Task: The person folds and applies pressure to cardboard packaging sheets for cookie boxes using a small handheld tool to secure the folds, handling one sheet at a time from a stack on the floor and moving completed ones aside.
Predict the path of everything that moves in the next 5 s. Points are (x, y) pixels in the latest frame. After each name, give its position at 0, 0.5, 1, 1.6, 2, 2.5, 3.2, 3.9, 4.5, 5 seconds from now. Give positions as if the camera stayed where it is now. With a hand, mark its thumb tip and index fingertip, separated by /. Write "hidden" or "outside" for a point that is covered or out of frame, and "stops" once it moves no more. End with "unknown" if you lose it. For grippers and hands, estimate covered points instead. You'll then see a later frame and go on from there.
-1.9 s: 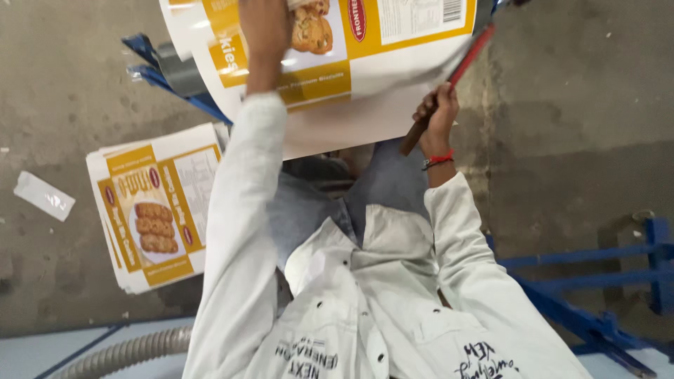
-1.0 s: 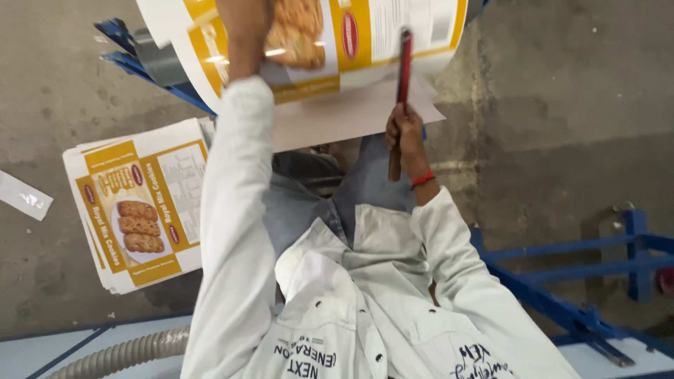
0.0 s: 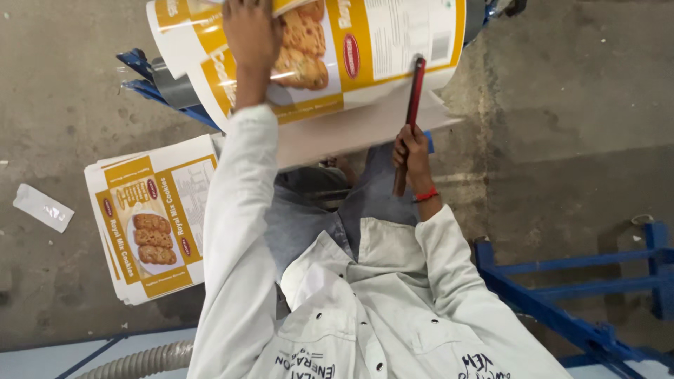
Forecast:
red knife with brown handle: (410, 125) (419, 100) (400, 103) (395, 119) (371, 122) (362, 239) stops
bunch of printed cookie box sheets: (237, 8) (312, 34) (252, 7) (315, 53) (307, 52) (310, 69) (345, 105) (295, 107) (296, 106) (243, 127)
roll of laminated printed sheets: (321, 58) (335, 94) (339, 55) (372, 115) stops
left hand: (279, 18)/(267, 4) (296, 88)/(288, 49) (288, 38)/(275, 6) (298, 91)/(293, 63) (286, 85)/(285, 58) (305, 138)/(305, 113) (225, 160)/(224, 159) (252, 200)/(261, 181) (260, 205)/(254, 191) (162, 249)/(158, 240)
right hand: (405, 121)/(403, 133) (427, 87)/(414, 101) (399, 101)/(395, 118) (402, 106)/(393, 112) (365, 120)/(367, 130) (486, 104)/(470, 115) (445, 170)/(443, 157) (349, 190)/(350, 177) (393, 35)/(383, 23) (304, 174)/(300, 158)

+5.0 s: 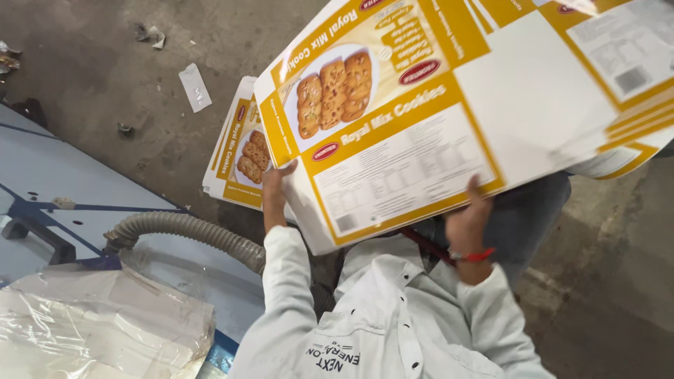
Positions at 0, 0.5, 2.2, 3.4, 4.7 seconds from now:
red knife with brown handle: (440, 252) (440, 252) (440, 252) (528, 303) hidden
bunch of printed cookie box sheets: (442, 111) (447, 121) (596, 123) (503, 130) (514, 135)
left hand: (296, 165)/(293, 157) (295, 177)/(296, 173) (426, 99)/(425, 91) (539, 217)/(532, 208) (488, 215)/(489, 206)
right hand: (478, 177)/(475, 164) (610, 178)/(585, 170) outside (541, 313)/(549, 297) outside

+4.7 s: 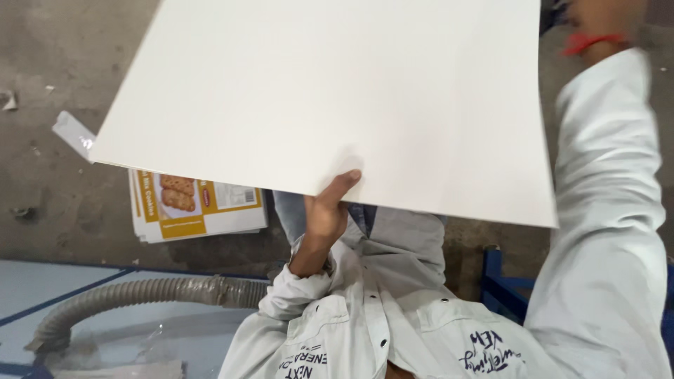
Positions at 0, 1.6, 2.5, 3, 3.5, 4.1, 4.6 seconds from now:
bunch of printed cookie box sheets: (337, 95) (355, 96) (395, 79) (403, 63) (375, 76) (186, 99) (147, 159)
left hand: (350, 181)/(349, 171) (250, 112)/(241, 129) (272, 82)/(277, 87) (238, 52)/(247, 75) (259, 118)/(237, 88) (166, 163)/(155, 169) (167, 200)/(166, 209)
right hand: (571, 10)/(576, 5) (575, 137)/(624, 100) (507, 71)/(538, 60) (571, 67)/(566, 74) (485, 128)/(496, 100) (319, 49)/(324, 29) unknown

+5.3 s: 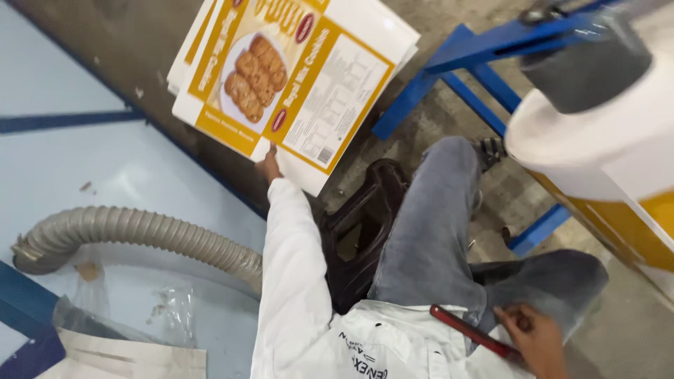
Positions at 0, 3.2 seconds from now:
red knife with brown handle: (495, 345) (656, 271)
bunch of printed cookie box sheets: (295, 79) (434, 198)
roll of laminated printed sheets: (611, 168) (646, 209)
left hand: (272, 138)/(268, 146) (667, 149)/outside
right hand: (500, 311)/(508, 314) outside/(656, 278)

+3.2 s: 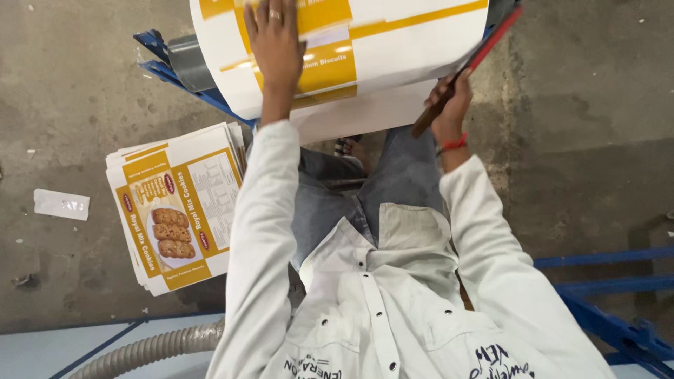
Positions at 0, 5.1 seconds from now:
red knife with brown handle: (465, 72) (437, 99)
right hand: (470, 70)/(448, 83) (444, 92)/(430, 105)

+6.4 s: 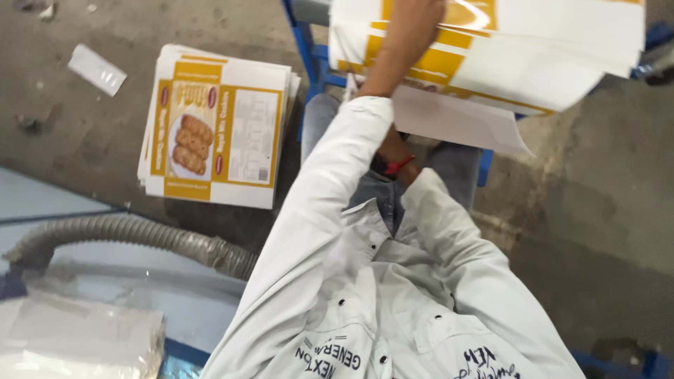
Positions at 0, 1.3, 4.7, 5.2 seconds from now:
red knife with brown handle: (363, 111) (334, 47) (574, 124) (511, 93)
right hand: (377, 104)/(373, 96) (352, 96)/(346, 79) (576, 120)/(554, 126) (514, 92)/(501, 110)

